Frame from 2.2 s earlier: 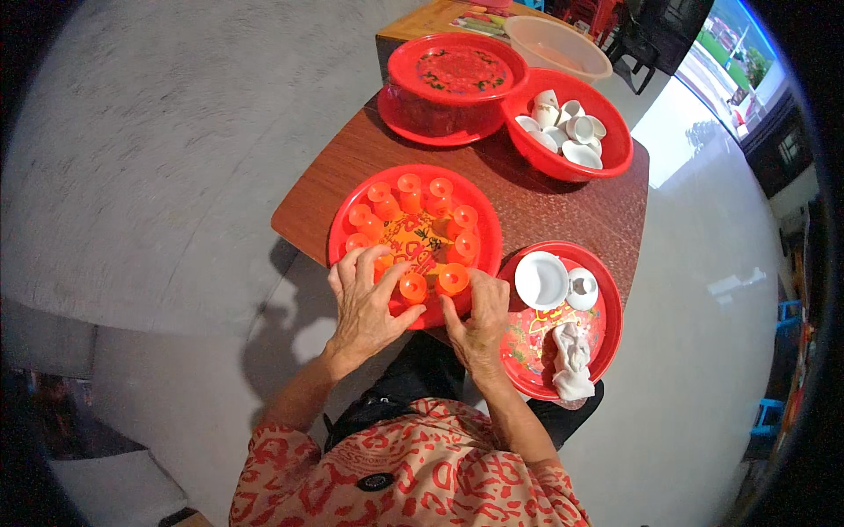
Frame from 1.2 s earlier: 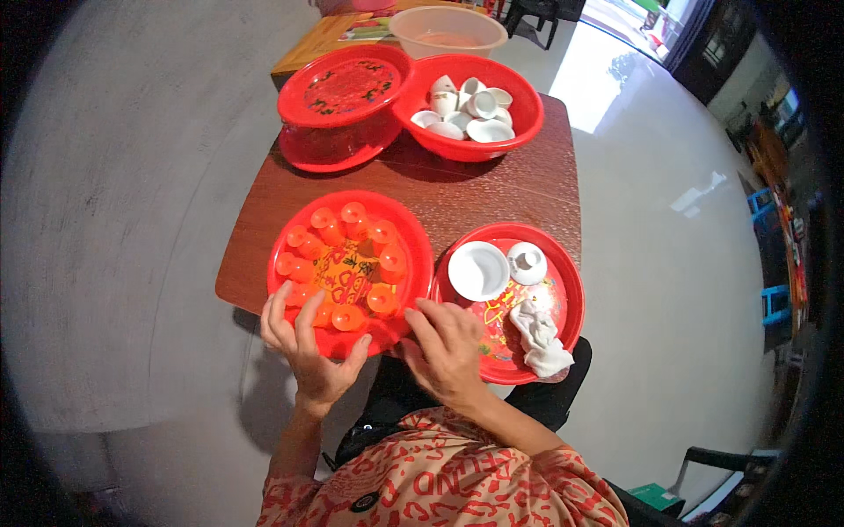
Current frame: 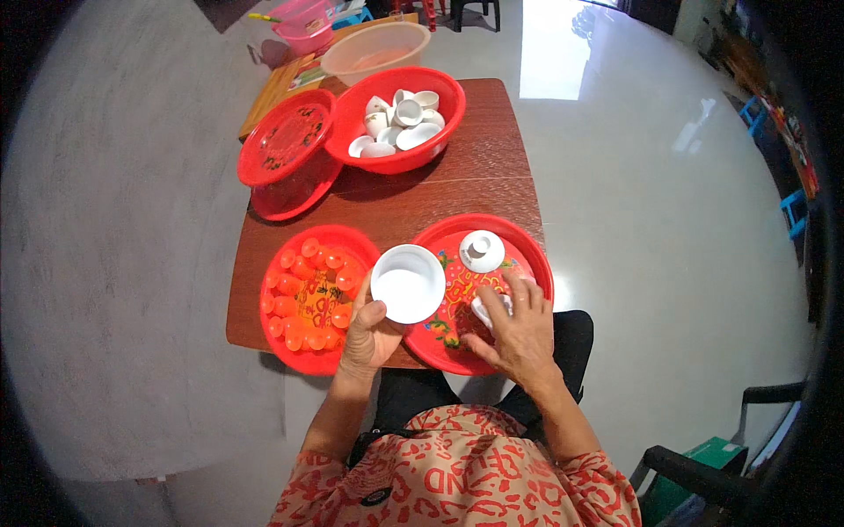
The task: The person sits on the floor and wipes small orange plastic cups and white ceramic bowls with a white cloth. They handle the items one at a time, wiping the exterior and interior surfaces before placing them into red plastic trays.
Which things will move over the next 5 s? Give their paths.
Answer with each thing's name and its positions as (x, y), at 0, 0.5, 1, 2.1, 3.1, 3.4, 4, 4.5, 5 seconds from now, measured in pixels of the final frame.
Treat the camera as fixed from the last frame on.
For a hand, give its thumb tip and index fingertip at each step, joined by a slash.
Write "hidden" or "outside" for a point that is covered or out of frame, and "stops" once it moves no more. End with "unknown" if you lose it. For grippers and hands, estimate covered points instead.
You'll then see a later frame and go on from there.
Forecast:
white ceramic bowl: (407, 283) (434, 289) (451, 281) (460, 298) (471, 312) stops
white cloth: (492, 307) (513, 315) (543, 324) (531, 313) (469, 339) (463, 337) (466, 333) stops
left hand: (383, 304)/(396, 262) (412, 303)/(427, 252) (451, 323)/(447, 241) (421, 283)/(464, 271) (457, 311)/(464, 288) stops
right hand: (475, 332)/(485, 290) (512, 321)/(515, 299) (541, 328)/(544, 304) (528, 315)/(535, 293) (481, 347)/(473, 328) (478, 348)/(464, 329) (476, 351)/(468, 336) (475, 357)/(466, 339) (476, 340)/(471, 324)

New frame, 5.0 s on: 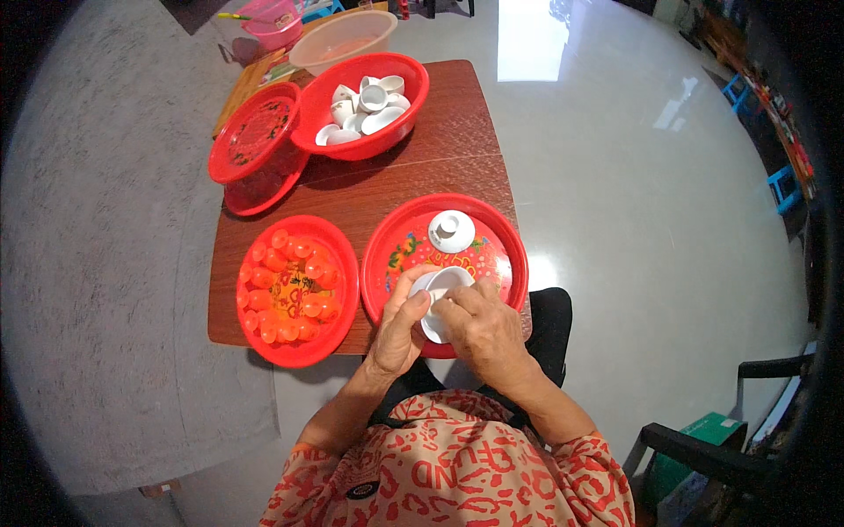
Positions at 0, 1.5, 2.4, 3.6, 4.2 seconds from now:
white ceramic bowl: (442, 294) (433, 304) (431, 311) (423, 318) (408, 296)
white cloth: (438, 312) (445, 332) (452, 356) (431, 267) (471, 304)
left hand: (421, 291)/(434, 267) (391, 279)/(428, 271) (400, 286)/(433, 278) (385, 278)/(425, 266) (365, 276)/(399, 263)
right hand: (448, 322)/(441, 306) (463, 348)/(445, 321) (436, 331)/(430, 308) (433, 300)/(432, 276) (475, 299)/(467, 250)

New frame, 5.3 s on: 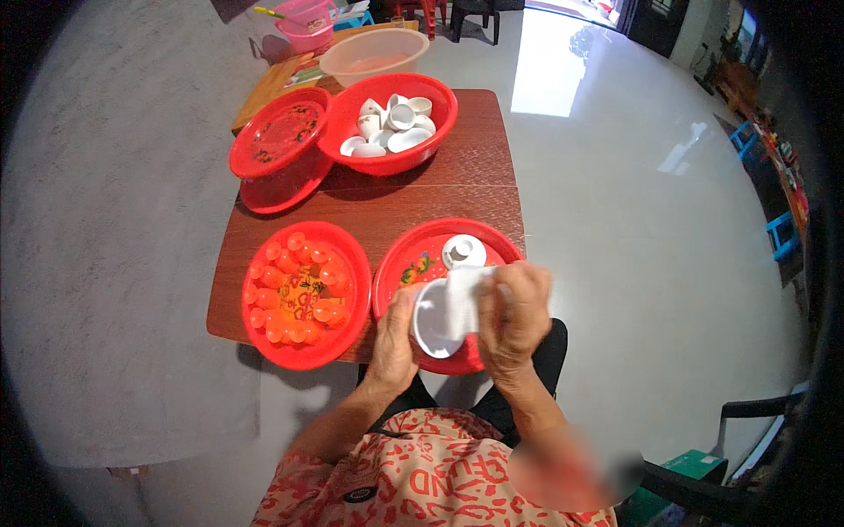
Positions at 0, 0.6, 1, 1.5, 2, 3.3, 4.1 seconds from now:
white ceramic bowl: (437, 319) (428, 317) (426, 310) (441, 314) (433, 309) (445, 324) (431, 339)
white cloth: (466, 296) (434, 332) (446, 302) (452, 330) (466, 336) (437, 334) (443, 307)
left hand: (392, 291)/(429, 283) (382, 288)/(423, 282) (387, 282)/(424, 278) (414, 289)/(445, 289) (400, 290)/(428, 286) (408, 299)/(444, 295) (399, 298)/(439, 293)
right hand: (483, 287)/(499, 275) (443, 355)/(446, 324) (448, 321)/(454, 305) (435, 324)/(439, 313) (454, 335)/(453, 319) (441, 351)/(441, 335) (448, 325)/(456, 307)

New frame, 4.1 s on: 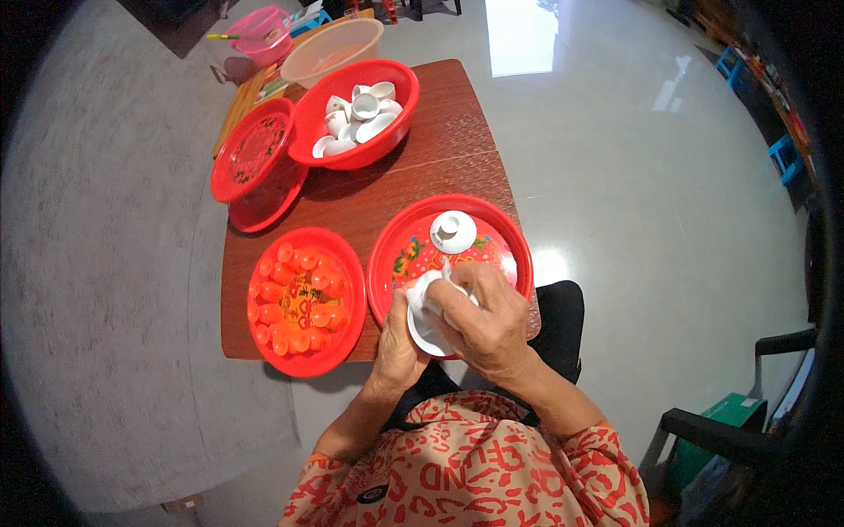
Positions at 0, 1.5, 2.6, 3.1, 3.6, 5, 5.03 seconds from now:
white ceramic bowl: (430, 325) (424, 306) (442, 281) (420, 271) (429, 280) (447, 297) (445, 295)
white cloth: (429, 292) (478, 297) (483, 266) (439, 279) (439, 262) (458, 267) (455, 275)
left hand: (388, 288)/(431, 276) (365, 290)/(413, 269) (435, 320)/(447, 298) (420, 296)/(425, 272) (424, 298)/(438, 288) (433, 312)/(447, 291) (432, 312)/(445, 289)
right hand: (439, 310)/(441, 290) (467, 300)/(473, 284) (478, 273)/(481, 262) (435, 293)/(441, 271) (457, 275)/(454, 259) (461, 283)/(461, 263) (459, 291)/(458, 269)

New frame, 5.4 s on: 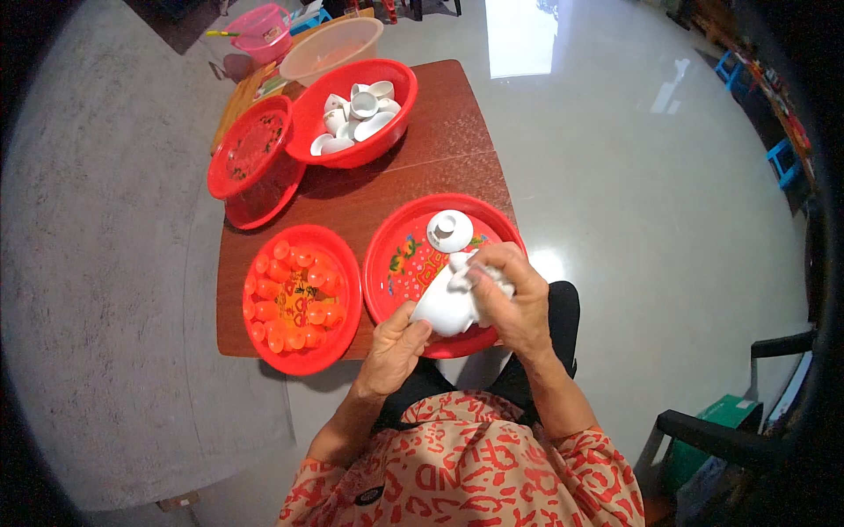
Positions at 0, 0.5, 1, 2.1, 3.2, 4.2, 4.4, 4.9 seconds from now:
white ceramic bowl: (443, 304) (432, 288) (451, 299) (441, 305) (432, 295) (421, 302) (417, 289) (422, 283)
white cloth: (480, 279) (474, 296) (434, 324) (430, 325) (427, 324) (478, 287) (458, 284) (449, 323)
left hand: (421, 323)/(435, 296) (412, 309)/(428, 280) (427, 331)/(436, 300) (411, 345)/(426, 313) (407, 325)/(421, 296) (384, 304)/(415, 274) (379, 290)/(415, 266) (383, 287)/(419, 268)
right hand: (474, 277)/(476, 264) (464, 303)/(476, 286) (442, 340)/(444, 325) (440, 341)/(443, 324) (446, 329)/(445, 308) (474, 281)/(464, 266) (460, 279)/(449, 259) (444, 330)/(438, 312)

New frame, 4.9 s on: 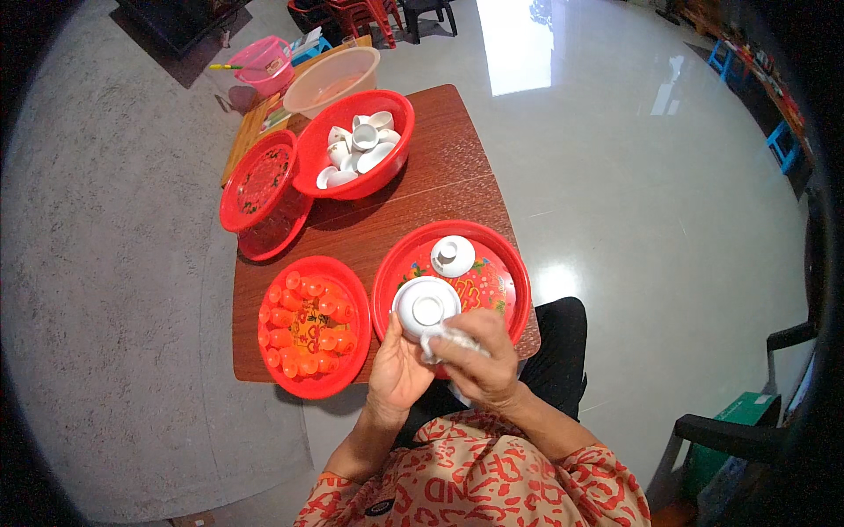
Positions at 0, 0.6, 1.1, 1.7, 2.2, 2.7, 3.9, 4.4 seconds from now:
white ceramic bowl: (426, 308) (426, 313) (422, 307) (421, 314) (439, 333) (411, 304) (416, 302) (429, 298)
white cloth: (451, 345) (456, 338) (453, 350) (473, 323) (457, 311) (430, 318) (443, 299) (453, 314)
left hand: (390, 313)/(422, 294) (394, 320)/(422, 299) (390, 319)/(417, 298) (397, 325)/(412, 301) (418, 348)/(431, 322) (379, 310)/(413, 291) (399, 306)/(427, 287) (410, 307)/(430, 288)
right hand: (448, 352)/(440, 335) (452, 358)/(449, 331) (445, 363)/(444, 345) (472, 341)/(468, 312) (456, 323)/(450, 306) (439, 356)/(433, 314) (455, 323)/(449, 283) (448, 339)/(430, 324)

